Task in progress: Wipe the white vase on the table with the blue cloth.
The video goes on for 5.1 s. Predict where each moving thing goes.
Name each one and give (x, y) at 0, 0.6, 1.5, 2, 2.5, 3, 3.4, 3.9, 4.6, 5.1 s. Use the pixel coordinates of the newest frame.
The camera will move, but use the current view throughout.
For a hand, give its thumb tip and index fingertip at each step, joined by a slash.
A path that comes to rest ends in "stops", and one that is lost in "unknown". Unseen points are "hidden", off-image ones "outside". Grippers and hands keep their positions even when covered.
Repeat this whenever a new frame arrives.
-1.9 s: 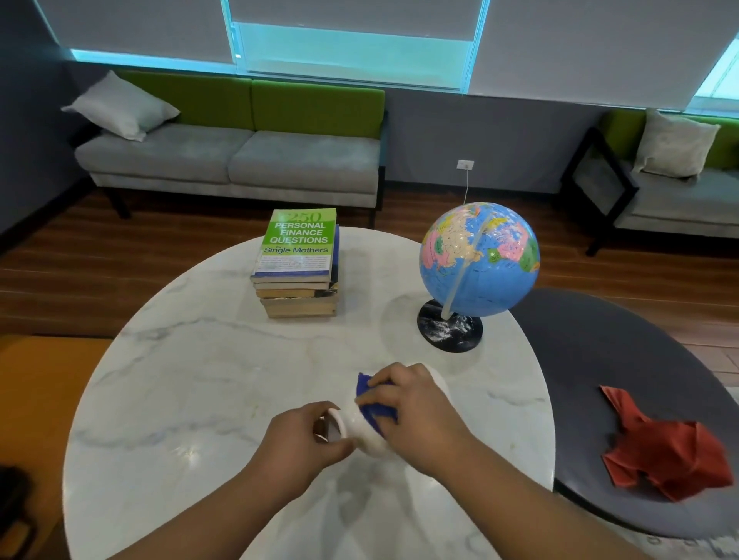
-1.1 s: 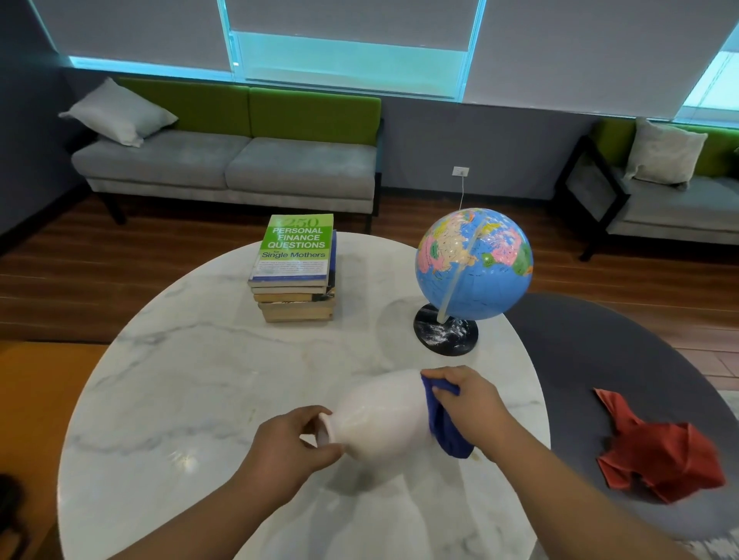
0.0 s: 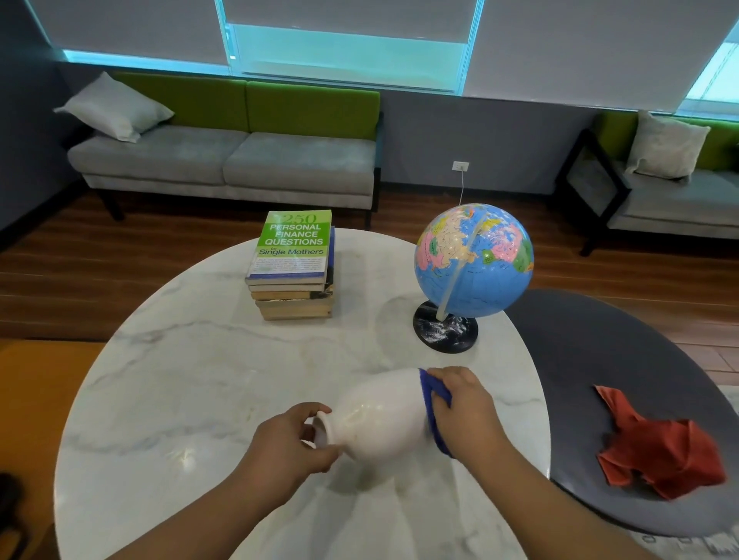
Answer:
white ceramic vase: (376, 416) (375, 419) (379, 424) (382, 421) (377, 429) (367, 429) (365, 426) (388, 419) (384, 418) (383, 417)
blue cloth: (434, 405) (392, 401) (391, 390) (396, 381) (377, 403) (364, 411) (368, 405) (409, 384) (420, 394) (434, 403)
left hand: (339, 455)/(335, 418) (358, 442)/(350, 406) (362, 440)/(361, 409) (365, 439)/(363, 410) (361, 436)/(361, 410) (362, 435)/(353, 413) (363, 435)/(353, 417) (364, 433)/(360, 408) (361, 438)/(355, 419) (352, 441)/(347, 422)
right hand: (436, 388)/(423, 368) (402, 406)/(377, 382) (383, 389)/(370, 377) (389, 374)/(378, 361) (378, 408)/(361, 399) (366, 417)/(333, 362) (369, 416)/(338, 353) (408, 380)/(389, 367) (414, 382)/(395, 371) (427, 390)/(411, 376)

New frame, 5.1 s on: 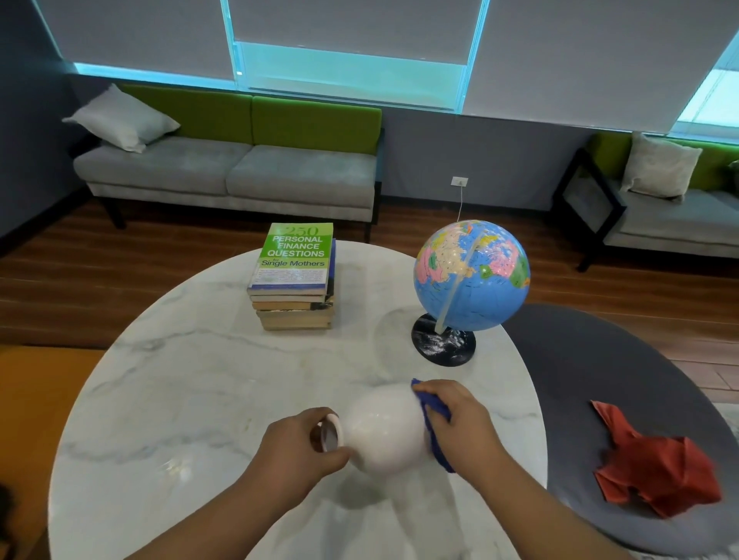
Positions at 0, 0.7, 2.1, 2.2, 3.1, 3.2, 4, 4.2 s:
white ceramic vase: (381, 428) (377, 427) (368, 434) (375, 426) (375, 421) (371, 428) (392, 446) (401, 442)
blue cloth: (432, 416) (429, 412) (402, 415) (432, 415) (398, 400) (380, 406) (384, 416) (430, 429)
left hand: (350, 453)/(345, 433) (338, 460)/(336, 438) (337, 465)/(333, 434) (335, 461)/(333, 433) (358, 435)/(347, 428) (360, 437)/(352, 425) (364, 437)/(363, 406) (368, 442)/(368, 403)
right hand: (425, 402)/(409, 388) (423, 398)/(408, 383) (404, 430)/(384, 399) (429, 411)/(414, 386) (398, 402)/(382, 377) (376, 418)/(361, 398) (380, 411)/(358, 404) (399, 378)/(385, 378)

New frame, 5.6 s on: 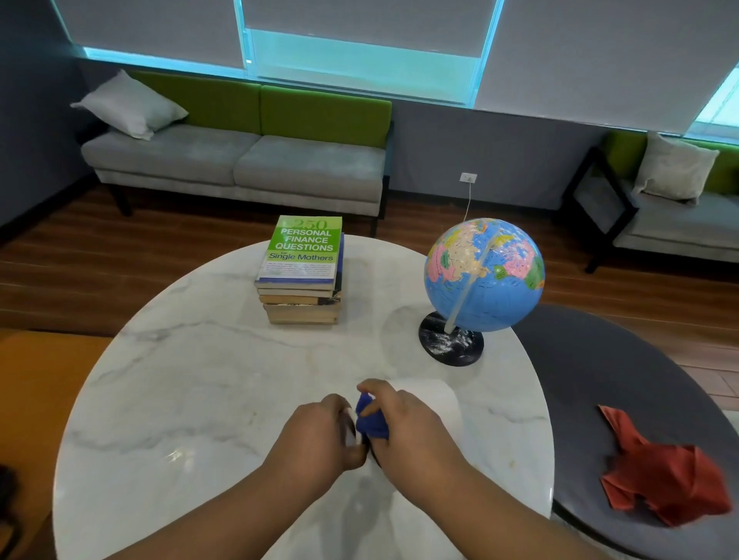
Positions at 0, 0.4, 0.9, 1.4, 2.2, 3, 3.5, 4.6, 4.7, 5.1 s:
white ceramic vase: (413, 413) (404, 424) (382, 413) (394, 393) (382, 396) (368, 404) (372, 424) (375, 428) (373, 434) (366, 435)
blue cloth: (371, 419) (370, 411) (418, 414) (359, 402) (393, 449) (404, 408) (418, 421) (440, 402) (450, 398) (423, 349)
left hand: (358, 431)/(349, 414) (370, 435)/(358, 407) (357, 417)/(343, 443) (343, 433)/(355, 448) (345, 424)/(361, 432) (337, 431)/(351, 434) (346, 418)/(329, 424) (391, 418)/(366, 355) (392, 420)/(365, 356) (374, 432)/(351, 360)
right hand: (370, 425)/(352, 378) (369, 412)/(349, 360) (417, 392)/(400, 373) (359, 433)/(340, 420) (397, 462)/(371, 445) (402, 389)/(388, 366) (413, 394)/(395, 378) (458, 345)/(438, 341) (473, 331)/(450, 330) (457, 320)/(453, 275)

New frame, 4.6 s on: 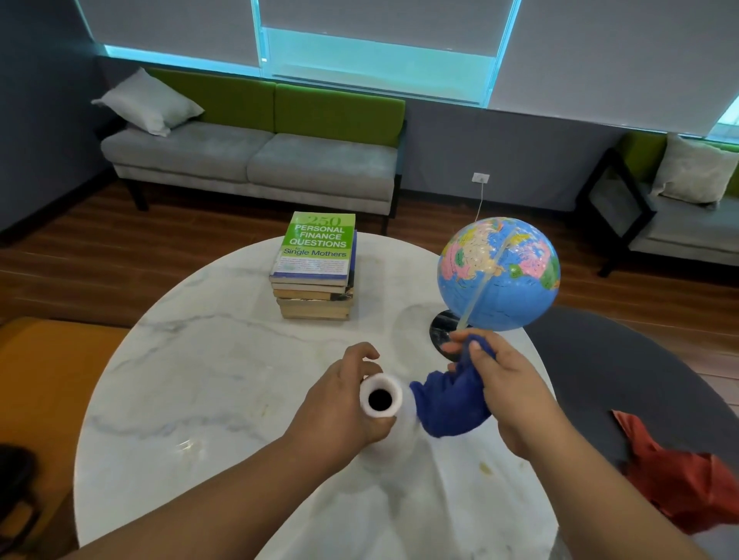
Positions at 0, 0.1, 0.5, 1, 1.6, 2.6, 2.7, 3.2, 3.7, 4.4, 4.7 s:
white ceramic vase: (387, 423) (385, 428) (378, 429) (370, 431) (371, 424) (373, 428) (375, 429) (379, 429) (383, 418) (385, 420) (382, 413)
blue cloth: (453, 398) (463, 395) (438, 344) (373, 396) (383, 457) (308, 399) (339, 418) (351, 436) (384, 473) (361, 458) (396, 469)
left hand: (403, 413)/(379, 349) (404, 415)/(378, 351) (386, 426)/(364, 355) (374, 433)/(366, 379) (378, 436)/(371, 381) (306, 351)/(315, 368) (338, 403)/(343, 419) (383, 424)/(368, 401) (384, 436)/(372, 393) (360, 418)/(368, 394) (400, 428)/(394, 368)
right hand: (472, 343)/(451, 338) (487, 329)/(464, 328) (473, 317)/(470, 272) (354, 417)/(351, 366) (375, 459)/(371, 452) (402, 383)/(382, 374) (399, 388)/(382, 374) (395, 396)/(382, 372) (388, 393)/(379, 375) (393, 395)/(380, 375) (392, 398)/(379, 381)

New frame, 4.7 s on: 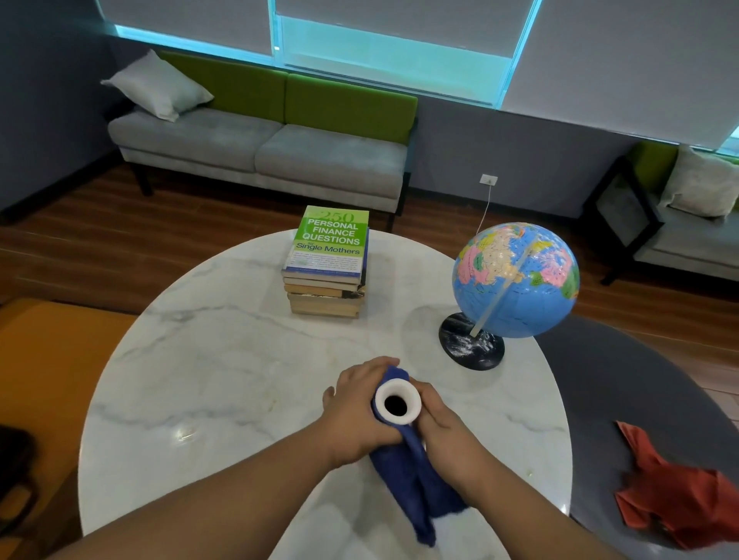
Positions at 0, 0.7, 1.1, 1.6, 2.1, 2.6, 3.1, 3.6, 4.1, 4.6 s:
white ceramic vase: (396, 416) (388, 430) (387, 431) (384, 431) (391, 427) (391, 427) (397, 439) (381, 415) (337, 409) (329, 401)
blue cloth: (410, 473) (345, 460) (344, 398) (335, 414) (351, 482) (427, 481) (425, 454) (438, 447) (387, 411) (351, 413)
left hand: (415, 432)/(410, 371) (321, 413)/(320, 427) (361, 402)/(377, 372) (355, 387)/(362, 403) (337, 454)/(353, 453) (375, 420)/(382, 416) (413, 410)/(400, 379) (375, 362)/(352, 355) (284, 427)/(291, 437) (299, 415)/(299, 443)
right hand: (406, 401)/(393, 383) (411, 401)/(397, 376) (408, 400)/(396, 377) (407, 396)/(394, 374) (421, 397)/(409, 381) (462, 430)/(450, 414) (424, 410)/(409, 388) (444, 405)/(429, 383) (389, 390)/(385, 356) (350, 418)/(342, 377)

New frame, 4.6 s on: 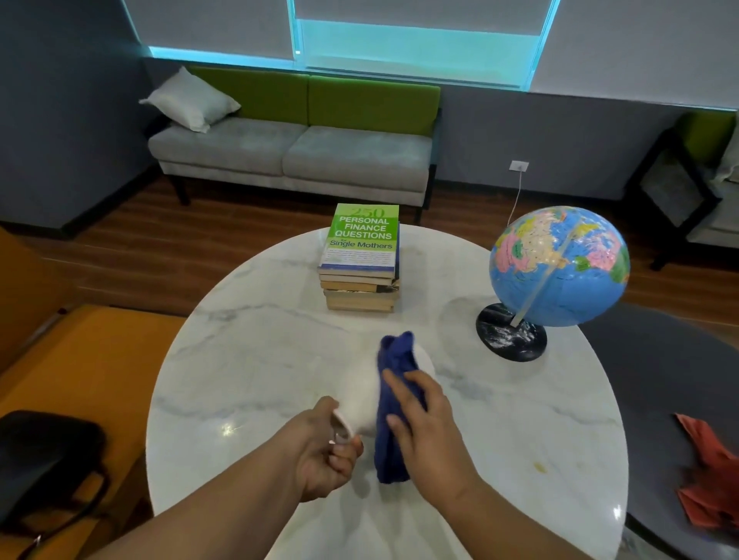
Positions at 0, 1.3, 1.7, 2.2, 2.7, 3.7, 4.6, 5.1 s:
white ceramic vase: (371, 393) (401, 422) (400, 420) (375, 388) (379, 383) (392, 394) (391, 379) (409, 396)
blue cloth: (394, 404) (428, 373) (462, 423) (459, 409) (461, 401) (378, 388) (440, 388) (449, 416)
left hand: (343, 407)/(345, 433) (375, 452)/(370, 427) (358, 451)/(342, 424) (336, 407)/(344, 429) (338, 396)/(336, 420) (362, 385)/(376, 430) (375, 397)/(346, 394) (390, 428)/(364, 405)
right hand: (393, 409)/(384, 369) (389, 383)/(366, 379) (465, 369)/(453, 368) (480, 365)/(465, 364) (487, 361)/(472, 357) (368, 386)/(353, 368) (430, 372)/(426, 372) (457, 351)/(453, 348)

